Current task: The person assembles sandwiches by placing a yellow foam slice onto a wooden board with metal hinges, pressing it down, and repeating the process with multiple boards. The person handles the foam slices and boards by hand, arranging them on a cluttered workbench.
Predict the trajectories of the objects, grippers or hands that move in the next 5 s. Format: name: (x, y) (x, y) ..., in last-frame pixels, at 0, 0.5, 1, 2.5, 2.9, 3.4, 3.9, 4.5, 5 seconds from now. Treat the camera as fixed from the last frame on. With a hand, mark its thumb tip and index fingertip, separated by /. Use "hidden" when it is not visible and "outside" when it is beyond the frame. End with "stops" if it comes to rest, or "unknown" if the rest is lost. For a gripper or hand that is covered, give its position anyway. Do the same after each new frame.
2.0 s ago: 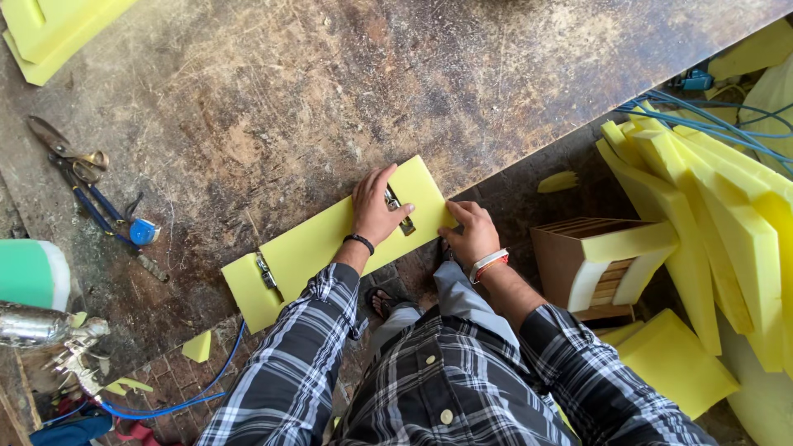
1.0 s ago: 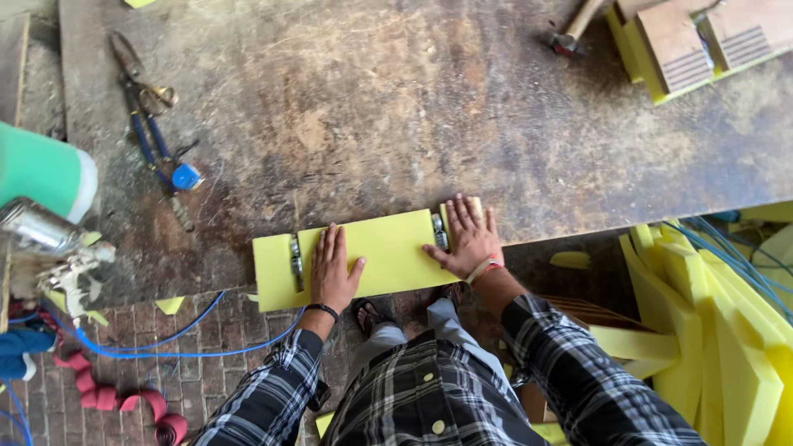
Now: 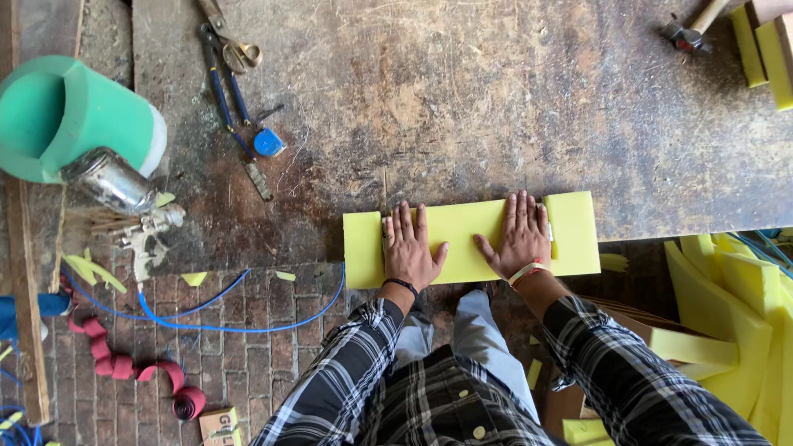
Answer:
hinged board covered with yellow foam: (468, 240) (468, 240) (468, 240) (468, 240) (461, 238) (718, 188) outside outside outside
foam-backed board with black stripes: (778, 56) (778, 56) (778, 56) (778, 56) (778, 56) (778, 56) (778, 56) outside (763, 13)
left hand: (444, 242)/(416, 203) (411, 247)/(378, 210) (399, 258)/(365, 216) (459, 272)/(471, 239) (444, 252)/(469, 221) (694, 187)/(692, 172) outside/(788, 100) outside (716, 130)/(702, 121)
right hand: (477, 233)/(517, 192) (475, 234)/(514, 193) (386, 249)/(403, 206) (537, 242)/(571, 195) (656, 216)/(629, 200) (697, 237)/(697, 217) outside outside outside

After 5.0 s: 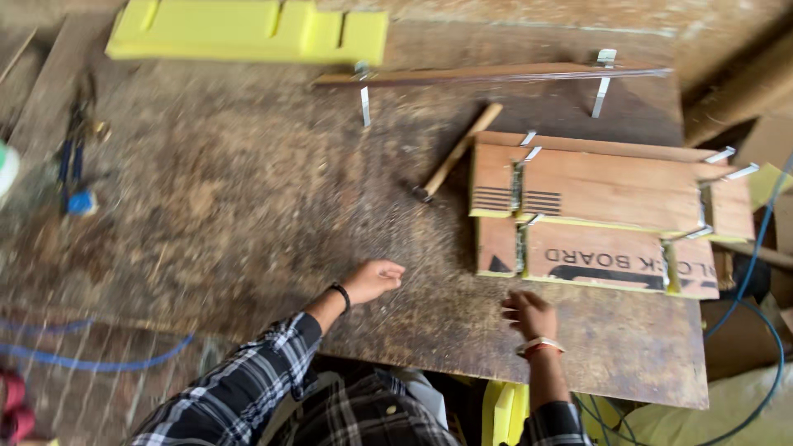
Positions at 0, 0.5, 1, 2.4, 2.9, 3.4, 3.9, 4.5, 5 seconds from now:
hinged wooden board printed PLUS: hidden hidden outside outside outside outside outside (2, 427) (54, 340)
small yellow foam strip: hidden hidden hidden hidden (212, 330) (139, 407) outside (62, 406) (160, 347)
left hand: (401, 280)/(405, 269) (195, 327)/(203, 315) outside (190, 434)/(192, 432) outside outside outside outside (8, 364)/(23, 336)
right hand: (513, 289)/(508, 291) (274, 311)/(275, 306) (123, 404)/(133, 398) (228, 310)/(235, 299) (216, 341)/(220, 337) (149, 405)/(136, 409) outside (47, 424)/(53, 417) (143, 335)/(152, 337)

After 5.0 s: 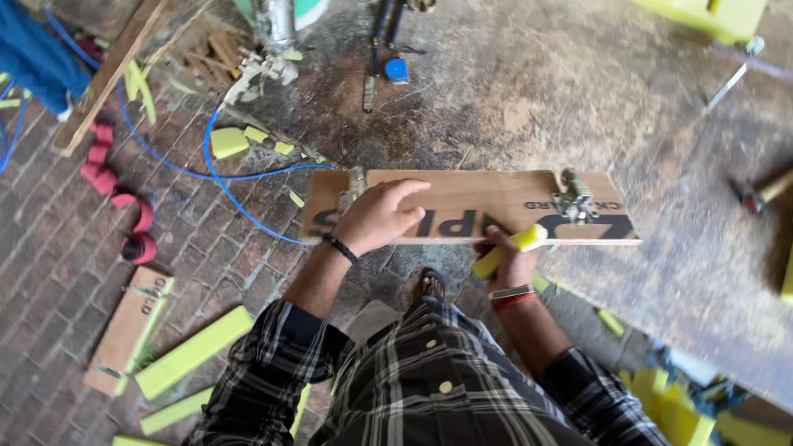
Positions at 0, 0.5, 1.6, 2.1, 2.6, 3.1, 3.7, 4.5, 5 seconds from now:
hinged wooden board printed PLUS: (468, 207) (506, 255) (517, 221) (504, 267) (501, 260) (513, 242) (390, 155) stops
small yellow foam strip: (509, 250) (530, 286) (563, 219) (522, 295) (505, 310) (454, 226) (380, 123) stops
glue-stained yellow foam scrap: hidden hidden hidden hidden hidden hidden (284, 126) (323, 93) hidden
left hand: (415, 213)/(418, 188) (381, 222)/(385, 206) (417, 224)/(419, 232) (394, 216)/(405, 230) (402, 235)/(408, 242) (422, 214)/(421, 192) (301, 122)/(291, 117) (295, 116)/(299, 110) (247, 124)/(254, 126)
right hand: (493, 232)/(492, 236) (523, 253)/(519, 257) (558, 202)/(547, 214) (528, 274)/(520, 275) (502, 288)/(497, 291) (454, 227)/(454, 220) (383, 109)/(384, 113) (325, 88)/(328, 84) (313, 41)/(307, 32)

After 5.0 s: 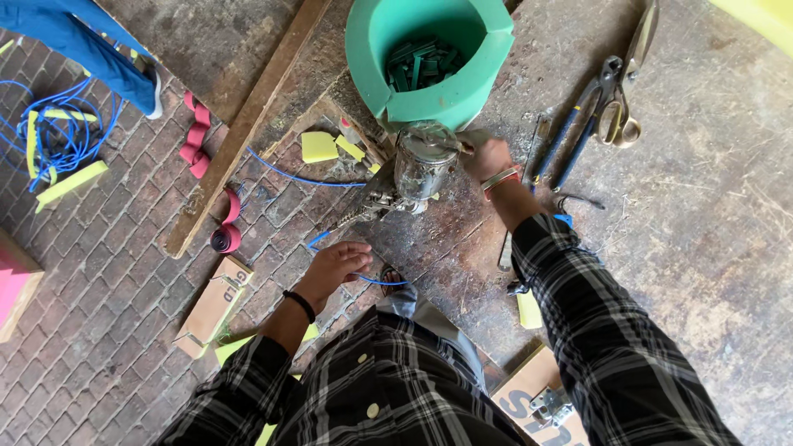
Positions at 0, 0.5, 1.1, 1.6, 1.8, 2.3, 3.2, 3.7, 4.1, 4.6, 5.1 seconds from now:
metal spray gun: (416, 176) (416, 176) (416, 176) (416, 176) (416, 176) (416, 176) (416, 176) (416, 176) (416, 175) (422, 187) (434, 198)
small yellow foam strip: (529, 308) (529, 308) (529, 308) (529, 308) (529, 308) hidden hidden (519, 283) (523, 301) (483, 314) (418, 272)
glue-stained yellow foam scrap: hidden hidden (456, 188) (474, 231) (391, 237) (15, 354) (185, 320) (185, 320) (185, 320) hidden hidden
left hand: (364, 259)/(368, 251) (365, 261)/(367, 254) (361, 263)/(366, 256) (362, 274)/(370, 268) (324, 303)/(332, 301) (231, 365)/(240, 352) (278, 323)/(287, 309) (375, 271)/(371, 251) (387, 217)/(368, 188) (394, 226)/(393, 226) (399, 248)/(401, 236)
right hand: (458, 144)/(453, 130) (453, 162)/(465, 160) (459, 183)/(453, 179) (487, 236)/(485, 236) (405, 245)/(406, 244) (35, 345)/(31, 331) (322, 261)/(321, 251) (510, 271)/(526, 259) (520, 298)/(543, 290) (503, 312)/(499, 294) (421, 275)/(428, 262)

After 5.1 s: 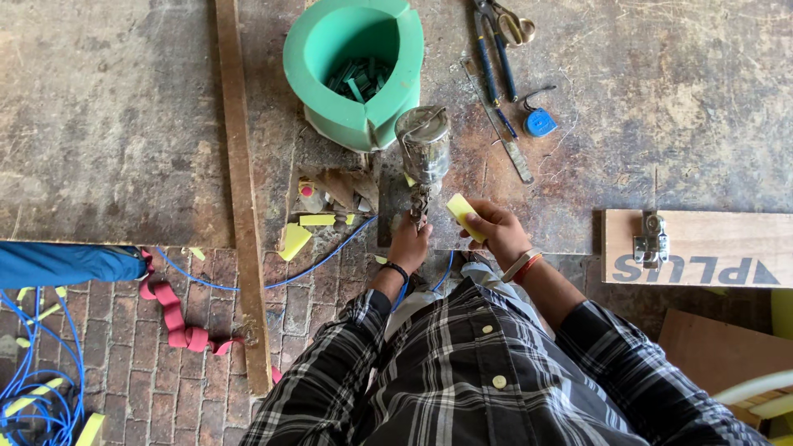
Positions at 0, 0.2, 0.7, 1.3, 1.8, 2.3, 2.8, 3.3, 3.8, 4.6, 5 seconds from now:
metal spray gun: (424, 164) (417, 162) (417, 156) (417, 156) (430, 161) (664, 212) outside outside outside outside outside
small yellow foam strip: (466, 217) (464, 220) (498, 221) (537, 222) stops
small yellow foam scrap: hidden hidden hidden (366, 218) (372, 229) (578, 229) (741, 306) outside outside outside (768, 280)
left hand: (429, 225)/(421, 218) (426, 220)/(414, 211) (447, 227)/(441, 226) (369, 224)/(357, 206) (372, 235)/(364, 219) (562, 239)/(562, 226) (726, 302)/(728, 295) (778, 340)/(778, 335) (786, 311)/(784, 301) (772, 317)/(772, 318) (754, 271)/(750, 270)
right hand: (470, 217)/(465, 207) (468, 218)/(465, 210) (453, 225)/(454, 220) (427, 225)/(461, 196) (425, 210)/(442, 189) (606, 271)/(591, 235) (721, 355)/(706, 309) (747, 384)/(737, 333) (769, 389)/(760, 338) (752, 378)/(759, 330) (752, 383)/(758, 334)

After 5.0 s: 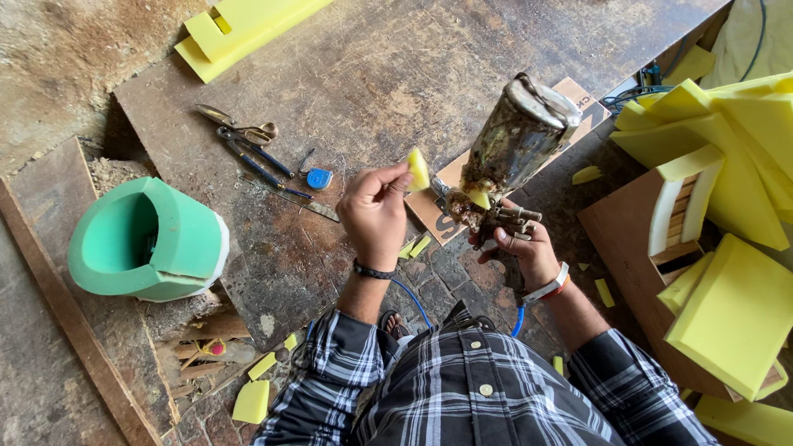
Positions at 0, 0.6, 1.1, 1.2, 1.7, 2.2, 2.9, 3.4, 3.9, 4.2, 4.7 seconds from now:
metal spray gun: (511, 161) (501, 161) (505, 156) (508, 154) (509, 154) (503, 161) (497, 160) (496, 156) (495, 149) (500, 154) (583, 112)
small yellow foam scrap: (418, 170) (450, 181) (465, 172) (469, 170) (468, 169) (458, 183) (453, 177) (454, 172) (451, 165) (455, 176) (537, 117)
left hand: (406, 171)/(403, 172) (440, 180)/(438, 184) (463, 185)/(459, 176) (466, 188)/(463, 174) (458, 187)/(471, 169) (451, 190)/(445, 183) (448, 189)/(449, 184) (449, 187)/(450, 180) (449, 186)/(451, 176) (439, 178)/(443, 167) (467, 269)/(466, 259)
right hand: (495, 230)/(485, 198) (485, 230)/(476, 197) (489, 227)/(480, 194) (493, 226)/(481, 195) (489, 238)/(481, 201) (485, 244)/(482, 199) (481, 245)/(477, 200) (481, 243)/(479, 200) (479, 244)/(477, 198) (482, 233)/(482, 195) (539, 174)/(547, 153)

